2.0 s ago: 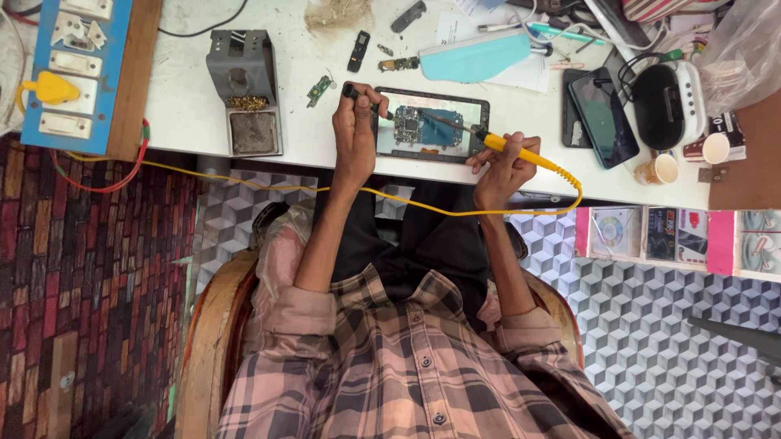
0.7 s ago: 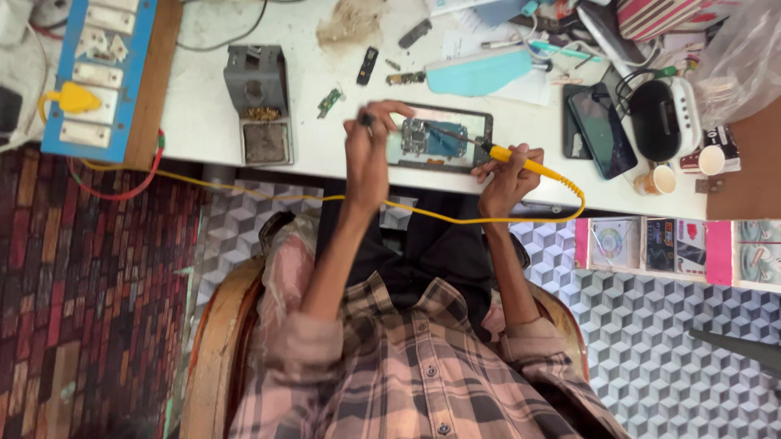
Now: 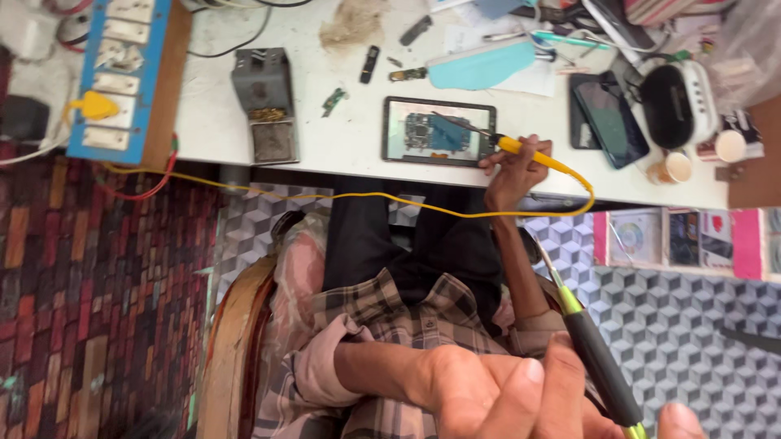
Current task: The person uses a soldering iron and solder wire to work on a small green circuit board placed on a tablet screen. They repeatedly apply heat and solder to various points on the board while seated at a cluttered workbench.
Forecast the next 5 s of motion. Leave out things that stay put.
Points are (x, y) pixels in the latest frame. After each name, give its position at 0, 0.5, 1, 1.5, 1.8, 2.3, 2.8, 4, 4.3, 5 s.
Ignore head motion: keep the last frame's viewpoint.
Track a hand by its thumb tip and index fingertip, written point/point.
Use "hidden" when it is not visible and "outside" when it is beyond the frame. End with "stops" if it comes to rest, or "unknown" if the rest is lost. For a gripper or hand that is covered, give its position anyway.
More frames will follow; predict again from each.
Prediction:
yellow soldering iron: (509, 144) (518, 131) (511, 125) (507, 136) (511, 134) (514, 132) (513, 135) (505, 139) stops
black and green precision screwdriver: (592, 348) (368, 123) (376, 107) stops
left hand: outside/(668, 395) (369, 122)/(388, 128) (376, 101)/(393, 108) (381, 98)/(393, 107) (369, 95)/(388, 102) (368, 103)/(384, 113) (374, 104)/(390, 111) stops
right hand: (537, 138)/(523, 145) (552, 128)/(523, 131) (539, 122)/(512, 120) (535, 123)/(512, 133) (541, 124)/(517, 129) (542, 123)/(519, 127) (541, 126)/(519, 131) (532, 127)/(513, 137) (530, 128)/(513, 137) (523, 129)/(509, 139)

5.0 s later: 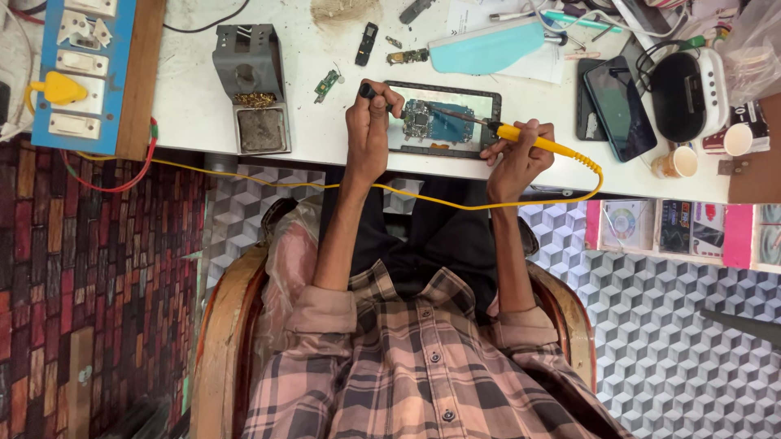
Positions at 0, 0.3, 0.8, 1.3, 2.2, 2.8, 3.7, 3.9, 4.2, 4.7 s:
yellow soldering iron: (509, 133) (510, 134) (513, 132) (511, 133) (508, 134) (508, 133) (511, 133) (511, 132) (510, 132) (486, 115)
right hand: (536, 123)/(519, 132) (538, 123)/(520, 133) (543, 124)/(523, 130) (540, 124)/(520, 131) (537, 124)/(519, 134) (538, 125)/(519, 134) (541, 123)/(521, 133) (540, 122)/(518, 130) (538, 122)/(518, 131) (507, 92)/(500, 115)

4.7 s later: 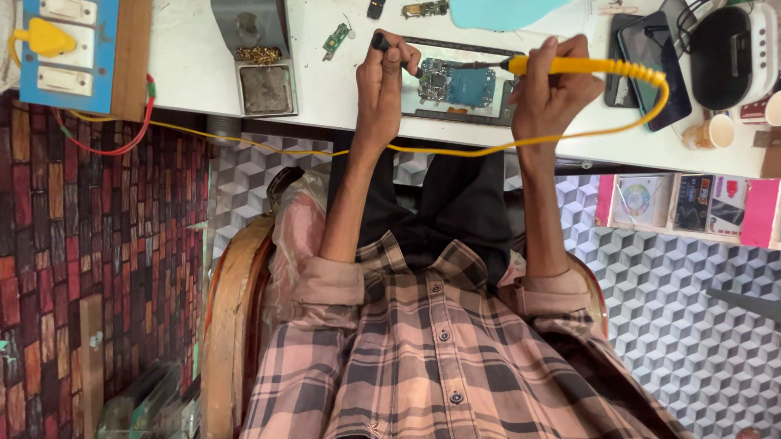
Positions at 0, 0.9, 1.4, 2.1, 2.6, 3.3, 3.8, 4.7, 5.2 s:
yellow soldering iron: (521, 65) (510, 24) (524, 42) (598, 60) (597, 89) (550, 85) (548, 92) (543, 90) (542, 92)
left hand: (392, 48)/(408, 60) (394, 45)/(409, 59) (399, 41)/(412, 55) (397, 39)/(408, 55) (394, 32)/(408, 49) stops
right hand: (550, 36)/(537, 65) (476, 13)/(494, 31) (504, 22)/(526, 44) (631, 72)/(604, 45) (642, 98)/(592, 79) (579, 64)/(559, 84) (567, 80)/(566, 88) (569, 68)/(562, 94) (567, 69)/(562, 93)

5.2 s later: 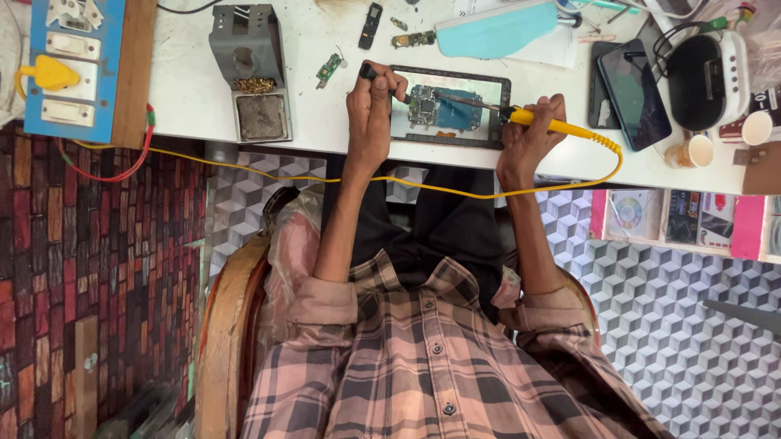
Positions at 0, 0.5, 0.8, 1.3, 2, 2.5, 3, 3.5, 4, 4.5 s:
yellow soldering iron: (522, 117) (512, 83) (493, 43) (497, 56) (507, 88) (480, 53) (459, 58) (460, 55) (476, 66) (512, 73)
right hand: (544, 95)/(542, 117) (517, 62)/(532, 91) (498, 26)/(504, 28) (505, 31)/(518, 53) (523, 63)/(534, 78) (482, 29)/(504, 43) (479, 35)/(490, 62) (475, 35)/(484, 58) (495, 51)/(510, 52) (499, 61)/(506, 70)

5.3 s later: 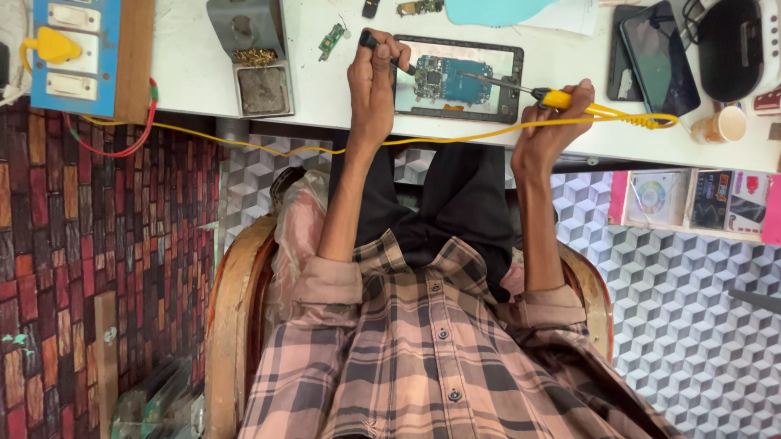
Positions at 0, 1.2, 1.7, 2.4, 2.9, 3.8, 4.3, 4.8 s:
yellow soldering iron: (556, 99) (530, 110) (531, 110) (532, 108) (532, 108) (521, 110) (519, 87) (531, 61)
black and green precision screwdriver: (386, 52) (378, 54) (379, 54) (380, 52) (383, 52) (382, 52) (359, 69) hidden
left hand: (380, 47)/(395, 57) (376, 41)/(393, 52) (374, 51)/(391, 56) (376, 50)/(392, 59) (378, 48)/(394, 57) (379, 41)/(397, 52) (348, 75)/(366, 87) (298, 299)/(298, 305)
right hand: (593, 85)/(568, 94) (560, 96)/(549, 114) (562, 95)/(548, 114) (566, 95)/(551, 112) (563, 93)/(550, 109) (551, 91)/(543, 117) (523, 57)/(529, 88) (523, 31)/(525, 60)

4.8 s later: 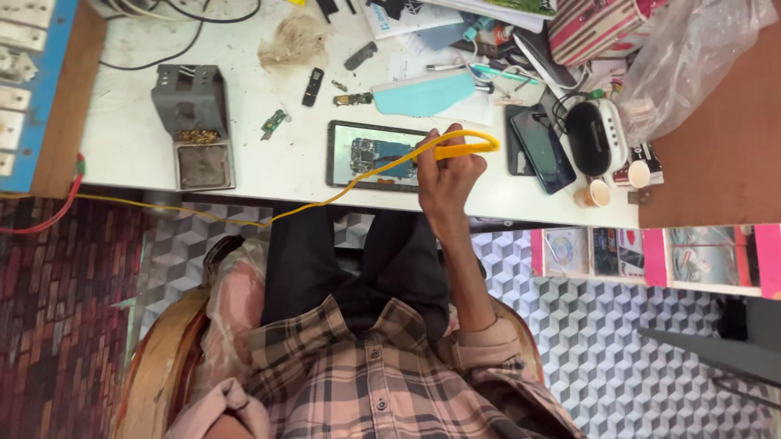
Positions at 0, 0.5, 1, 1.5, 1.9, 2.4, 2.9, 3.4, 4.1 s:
left hand: (231, 382)/(232, 388) (241, 374)/(241, 376) (245, 370)/(245, 368) (247, 367)/(247, 363) (229, 356)/(241, 352) (231, 343)/(245, 339) (233, 361)/(247, 357) (234, 367)/(253, 365) (227, 350)/(247, 359)
right hand: (428, 131)/(432, 151) (423, 134)/(429, 154) (424, 134)/(428, 157) (423, 134)/(425, 153) (424, 136)/(425, 152) (422, 135)/(424, 155) (420, 137)/(426, 157) stops

